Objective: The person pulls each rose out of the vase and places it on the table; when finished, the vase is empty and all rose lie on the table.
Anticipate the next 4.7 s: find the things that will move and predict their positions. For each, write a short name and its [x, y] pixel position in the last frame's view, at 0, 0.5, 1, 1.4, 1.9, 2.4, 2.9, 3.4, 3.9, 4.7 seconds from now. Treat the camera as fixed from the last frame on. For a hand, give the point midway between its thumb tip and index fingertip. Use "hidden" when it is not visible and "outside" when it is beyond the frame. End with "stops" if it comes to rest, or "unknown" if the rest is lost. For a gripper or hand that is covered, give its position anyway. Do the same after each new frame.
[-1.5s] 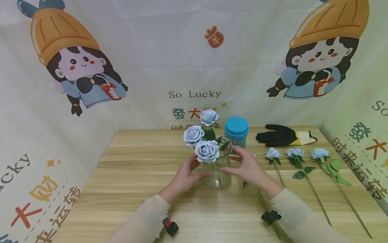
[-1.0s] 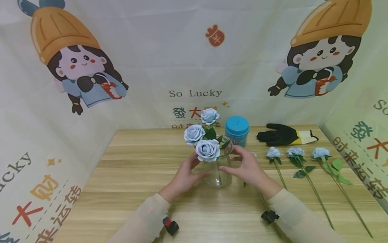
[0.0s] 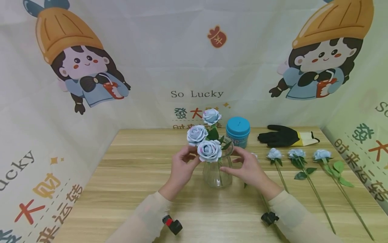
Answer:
light blue artificial rose: [199, 140] [210, 148] [207, 149] [206, 149] [204, 148] [206, 145] [208, 139] [203, 123] [189, 105] [178, 107]
light blue artificial rose: [211, 155] [228, 154] stops
left hand: [197, 151] [204, 153] [199, 153] [202, 155] [202, 150] [202, 148] [202, 142] [195, 127] [182, 106] [170, 103]

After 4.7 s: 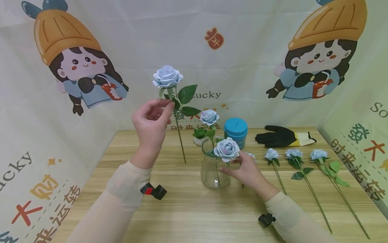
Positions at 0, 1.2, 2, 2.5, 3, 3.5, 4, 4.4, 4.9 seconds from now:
light blue artificial rose: [176, 108] [180, 156] [182, 166] stops
left hand: [168, 104] [176, 152] [179, 162] [178, 156] [187, 140] [205, 154] [217, 152] stops

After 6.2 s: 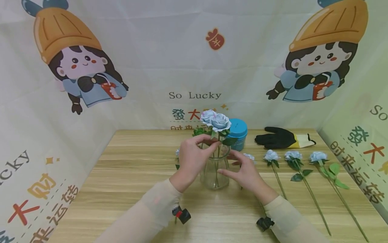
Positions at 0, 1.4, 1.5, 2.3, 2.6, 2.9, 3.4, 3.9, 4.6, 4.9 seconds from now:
light blue artificial rose: [219, 135] [188, 83] [186, 82] [168, 119] [164, 136] [164, 148] [163, 161] [161, 165] [160, 158] [160, 158]
left hand: [213, 140] [183, 89] [180, 88] [164, 117] [161, 133] [160, 147] [160, 157] [158, 162] [156, 145] [168, 145]

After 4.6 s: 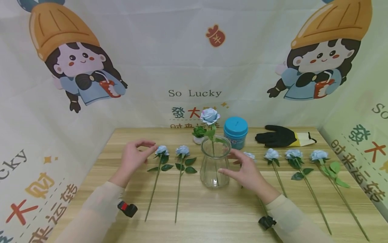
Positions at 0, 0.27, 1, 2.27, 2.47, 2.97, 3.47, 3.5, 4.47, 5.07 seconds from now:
light blue artificial rose: [211, 132] [211, 132] [211, 132] [210, 137] [210, 137] [212, 137] [213, 137] [213, 136] [176, 98] [159, 98]
left hand: [156, 144] [168, 144] [193, 131] [206, 136] [206, 136] [205, 136] [205, 137] [205, 136] [170, 99] [153, 98]

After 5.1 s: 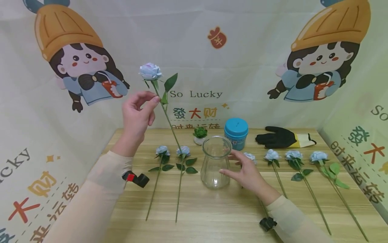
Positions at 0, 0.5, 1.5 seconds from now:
light blue artificial rose: [161, 99] [147, 125] [131, 163]
left hand: [155, 99] [145, 123] [131, 158]

